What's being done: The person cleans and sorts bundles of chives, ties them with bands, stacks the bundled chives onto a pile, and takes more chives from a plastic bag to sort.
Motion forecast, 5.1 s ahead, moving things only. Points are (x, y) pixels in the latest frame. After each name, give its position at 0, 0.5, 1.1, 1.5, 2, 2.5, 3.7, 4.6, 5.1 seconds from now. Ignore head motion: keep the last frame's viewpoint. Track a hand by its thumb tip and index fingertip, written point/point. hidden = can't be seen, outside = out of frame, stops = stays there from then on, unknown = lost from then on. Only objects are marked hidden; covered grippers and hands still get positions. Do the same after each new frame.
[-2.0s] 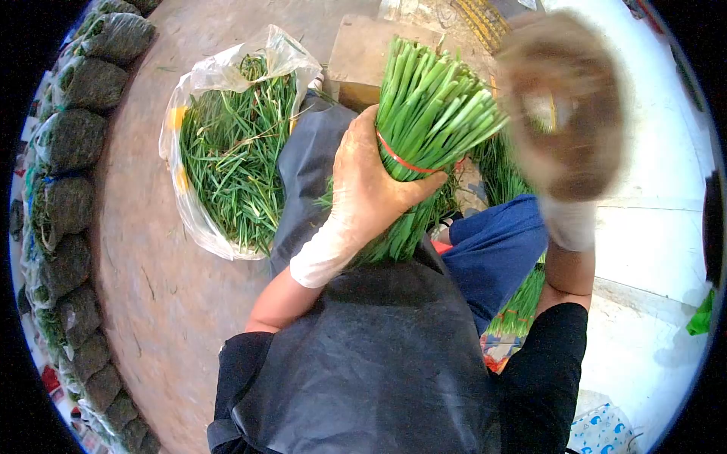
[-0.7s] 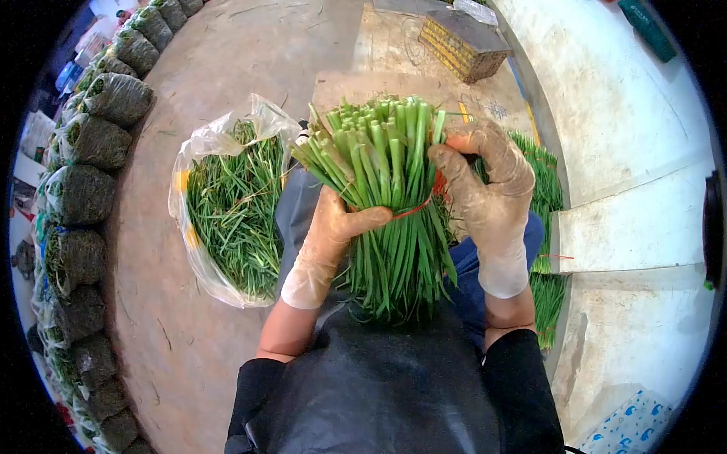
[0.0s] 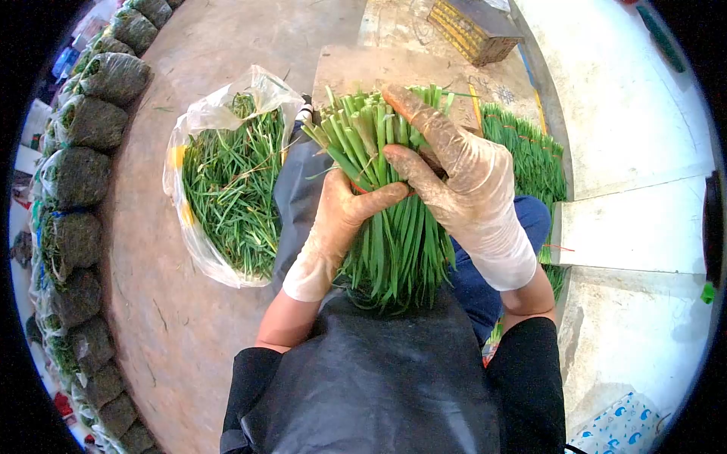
chive bundle tied with red band: (389, 199) (386, 197) (381, 200) (392, 178) (386, 166) (379, 104) (552, 97) (519, 226) (514, 208)
left hand: (406, 188)/(392, 155) (414, 183)/(386, 150) (411, 182)/(374, 152) (420, 182)/(369, 135) (377, 194)/(363, 155) (222, 88)/(260, 67) (499, 24)/(477, 7) (468, 193)/(466, 188) (446, 205)/(459, 190)
right hand: (398, 150)/(400, 98) (402, 148)/(409, 127) (507, 74)/(503, 60) (430, 135)/(444, 119) (410, 208)/(411, 165) (473, 174)/(482, 149) (501, 129)/(589, 83) (534, 247)/(523, 243) (526, 237)/(544, 216)

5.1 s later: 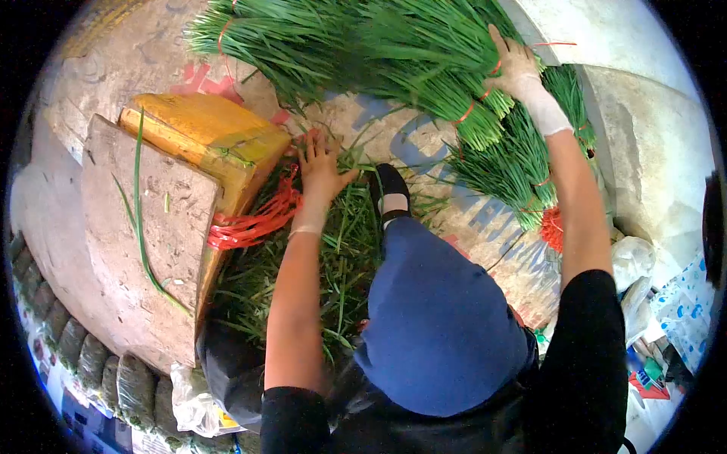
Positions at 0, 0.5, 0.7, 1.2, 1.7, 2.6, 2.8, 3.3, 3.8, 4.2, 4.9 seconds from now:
chive bundle tied with red band: (437, 70) (402, 85) (396, 122) (415, 110) (424, 115) (459, 162) (459, 162) (459, 162) (459, 162) hidden hidden
single red tie band: hidden hidden hidden hidden hidden hidden hidden (286, 280) outside (147, 302) (144, 292)
left hand: (350, 170)/(340, 133) (342, 227)/(338, 217) (341, 230)/(337, 216) (339, 233)/(337, 214) (343, 231)/(338, 204) (233, 333)/(214, 305) (221, 309)/(180, 296) (203, 285)/(174, 266) (214, 392)/(179, 384) (304, 453)/(292, 450) (320, 397)/(289, 407)
right hand: (491, 82)/(492, 26) (434, 146)/(460, 92) (412, 154)/(431, 111) (419, 146)/(445, 103) (419, 147)/(446, 105) (258, 251)/(259, 232) (284, 241)/(288, 222) (295, 262)/(292, 269) outside (145, 296)/(143, 275) (259, 387)/(246, 402)

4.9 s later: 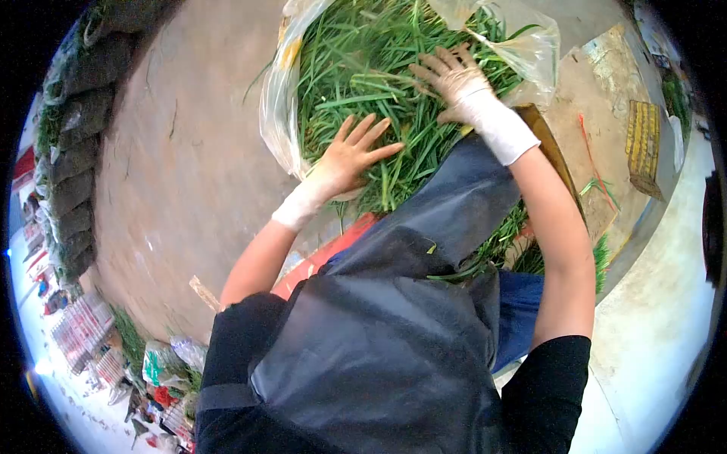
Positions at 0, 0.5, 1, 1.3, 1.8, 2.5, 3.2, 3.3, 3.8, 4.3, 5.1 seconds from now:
loose bunch of chives: hidden hidden hidden hidden hidden (377, 69) (359, 67) (364, 69) (332, 32) (364, 34) hidden
clear plastic bag of chives: (392, 91) (392, 91) (392, 91) (381, 87) (403, 70) stops
left hand: (360, 175)/(402, 144) (378, 86)/(367, 81) (312, 43)/(319, 44) (296, 8)/(293, 0) (331, 32)/(313, 2) (356, 82)/(360, 58) (363, 81)/(338, 14) (377, 95)/(361, 18) (324, 62)/(318, 36) (297, 48)/(301, 9) (343, 36)/(348, 5)
right hand: (446, 119)/(410, 66) (411, 19)/outside (380, 64)/(373, 13) (385, 64)/(378, 20) outside (413, 38)/outside (403, 62)/(378, 40) (374, 52)/(367, 40) (356, 73)/outside (324, 65)/(345, 31) unknown

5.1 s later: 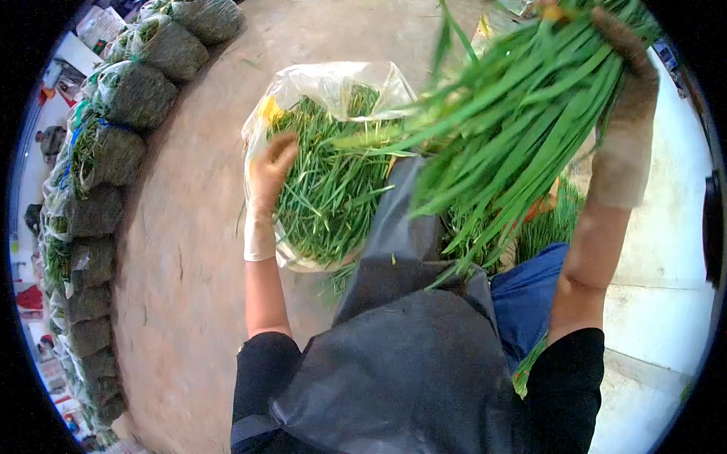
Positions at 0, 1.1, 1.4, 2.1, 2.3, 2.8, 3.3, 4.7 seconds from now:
loose bunch of chives: (523, 113) (574, 154) (522, 127) (545, 194) (493, 223) (436, 222) (426, 218) (393, 246)
left hand: (297, 151)/(292, 131) (542, 134)/(568, 132) (517, 141)/(518, 125) (530, 260)/(525, 216) (474, 277)/(471, 255) (400, 266)/(401, 225) (381, 244)/(411, 201) (347, 257)/(375, 228)
right hand: (567, 3)/outside (565, 151)/(566, 143) (508, 136)/(507, 130) (551, 212)/(549, 189) (580, 210)/(563, 194) (539, 214)/(520, 195) (472, 225)/(485, 204) (452, 230)/(455, 210)

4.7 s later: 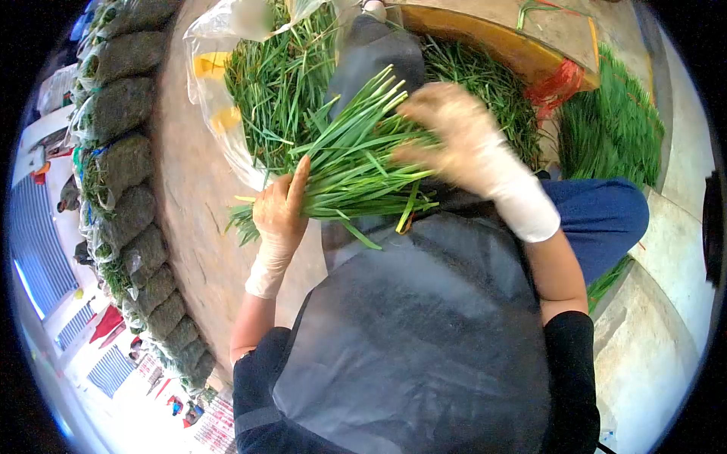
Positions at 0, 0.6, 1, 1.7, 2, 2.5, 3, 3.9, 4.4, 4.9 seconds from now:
loose bunch of chives: (346, 168) (357, 163) (341, 167) (346, 164) (359, 157) (374, 167) (384, 176) (373, 177) (364, 170) (367, 176)
left hand: (296, 194)/(307, 157) (297, 195)/(294, 157) (299, 186)/(298, 150) (314, 185)/(303, 139) (311, 185)/(295, 138) (322, 226)/(329, 190) (347, 249)/(359, 223) (343, 248)/(352, 234) (343, 247)/(354, 238) (337, 252)/(348, 241)
right hand: (407, 137)/(411, 105) (443, 112)/(456, 85) (376, 140)/(379, 138) (369, 170)/(377, 132) (461, 71)/(446, 76) (460, 79)/(452, 76) (441, 124)/(431, 109) (468, 120)/(455, 117) (434, 154)/(433, 149) (436, 139)/(430, 101)

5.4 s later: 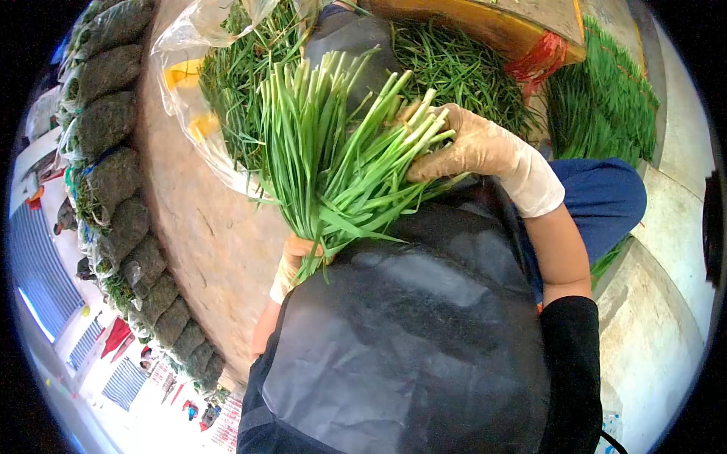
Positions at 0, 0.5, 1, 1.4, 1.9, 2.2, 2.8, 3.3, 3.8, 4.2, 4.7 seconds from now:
left hand: (319, 245)/(327, 234) (316, 248)/(326, 233) (312, 249)/(321, 222) (315, 243)/(320, 220) (321, 256)/(327, 220) (320, 252)/(325, 218) (322, 255)/(330, 216) (307, 256)/(321, 226) (311, 257)/(323, 228) (315, 259)/(324, 226) (328, 259)/(328, 221)
right hand: (411, 182)/(390, 156) (432, 123)/(414, 130) (383, 138)/(404, 112) (457, 123)/(452, 135) (387, 162)/(387, 140) (427, 99)/(415, 110) (372, 124)/(365, 119) (377, 100)/(369, 57) (386, 89)/(379, 65) (428, 76)/(431, 44) (448, 57)/(446, 51)

